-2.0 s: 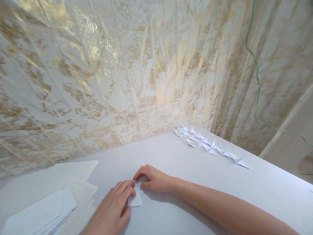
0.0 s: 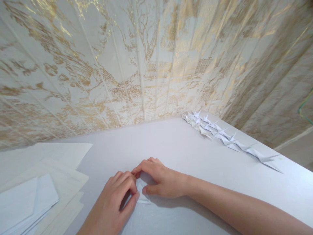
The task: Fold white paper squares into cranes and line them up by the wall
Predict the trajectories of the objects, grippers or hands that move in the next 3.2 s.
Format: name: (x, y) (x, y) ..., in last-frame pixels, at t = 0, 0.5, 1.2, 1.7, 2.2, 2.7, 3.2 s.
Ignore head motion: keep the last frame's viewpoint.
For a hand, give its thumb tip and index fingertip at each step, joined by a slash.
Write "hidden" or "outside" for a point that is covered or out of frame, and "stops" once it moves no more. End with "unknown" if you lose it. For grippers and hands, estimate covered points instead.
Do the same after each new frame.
right hand: (144, 196)/(133, 179) (141, 205)/(132, 181) (141, 206)/(132, 180) (141, 207)/(132, 181) (143, 200)/(128, 178) (144, 198)/(126, 184) (144, 198)/(127, 185)

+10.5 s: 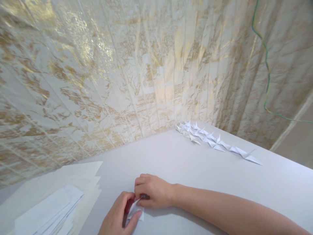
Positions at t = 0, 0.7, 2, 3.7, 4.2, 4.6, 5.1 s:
folded white origami paper: (136, 209) (140, 204) (136, 204) (133, 189) (132, 187) (133, 187) (126, 190)
left hand: (138, 207)/(136, 204) (136, 194)/(137, 200) (138, 191)/(136, 200) unknown
right hand: (137, 206)/(139, 203) (144, 198)/(140, 194) (138, 200)/(140, 195) (137, 184)/(142, 184) (137, 184)/(142, 184) (137, 183)/(141, 183) (135, 187)/(132, 187)

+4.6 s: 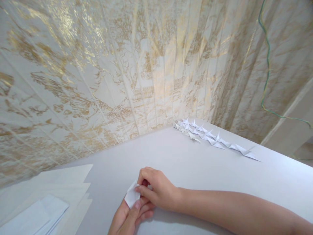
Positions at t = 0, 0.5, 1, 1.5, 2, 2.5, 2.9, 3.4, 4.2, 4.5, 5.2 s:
folded white origami paper: (132, 196) (124, 200) (127, 200) (125, 200) (125, 196) (126, 200) (126, 198) (127, 199) (131, 200) (134, 203) (138, 195)
right hand: (136, 190)/(141, 190) (134, 195)/(130, 196) (131, 194)/(127, 198) (133, 193)/(126, 198) (133, 193)/(126, 193) (133, 197)/(126, 199) (134, 195)/(127, 198) (133, 197)/(129, 200) (134, 188)/(138, 189) (138, 201)/(132, 201) (134, 193)/(132, 191)

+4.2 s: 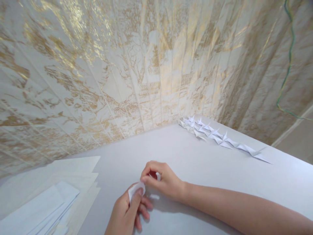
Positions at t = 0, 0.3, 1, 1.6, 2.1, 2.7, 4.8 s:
folded white origami paper: (136, 191) (139, 194) (142, 187) (142, 192) (141, 191) (143, 189) (138, 195)
left hand: (142, 187)/(146, 189) (148, 192)/(148, 205) (143, 186)/(149, 191) (142, 187)/(146, 200) (143, 187)/(148, 200) (150, 189)/(150, 198) unknown
right hand: (139, 180)/(143, 182) (143, 192)/(137, 192) (139, 185)/(137, 183) (141, 174)/(139, 173) (137, 188)/(137, 176) (141, 174)/(139, 174) (141, 195)/(145, 186)

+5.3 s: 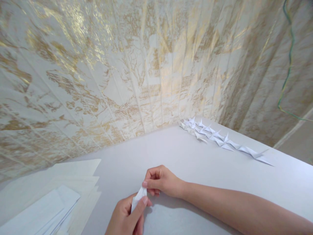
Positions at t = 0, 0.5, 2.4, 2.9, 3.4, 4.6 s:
folded white origami paper: (140, 197) (140, 198) (145, 176) (139, 179) (146, 210) (155, 230)
left hand: (149, 195)/(150, 210) (149, 196)/(149, 218) unknown
right hand: (141, 187)/(148, 190) (137, 199)/(148, 191) (150, 158)/(154, 170) (142, 172)/(147, 177) (144, 197)/(136, 186) (149, 208)/(137, 207)

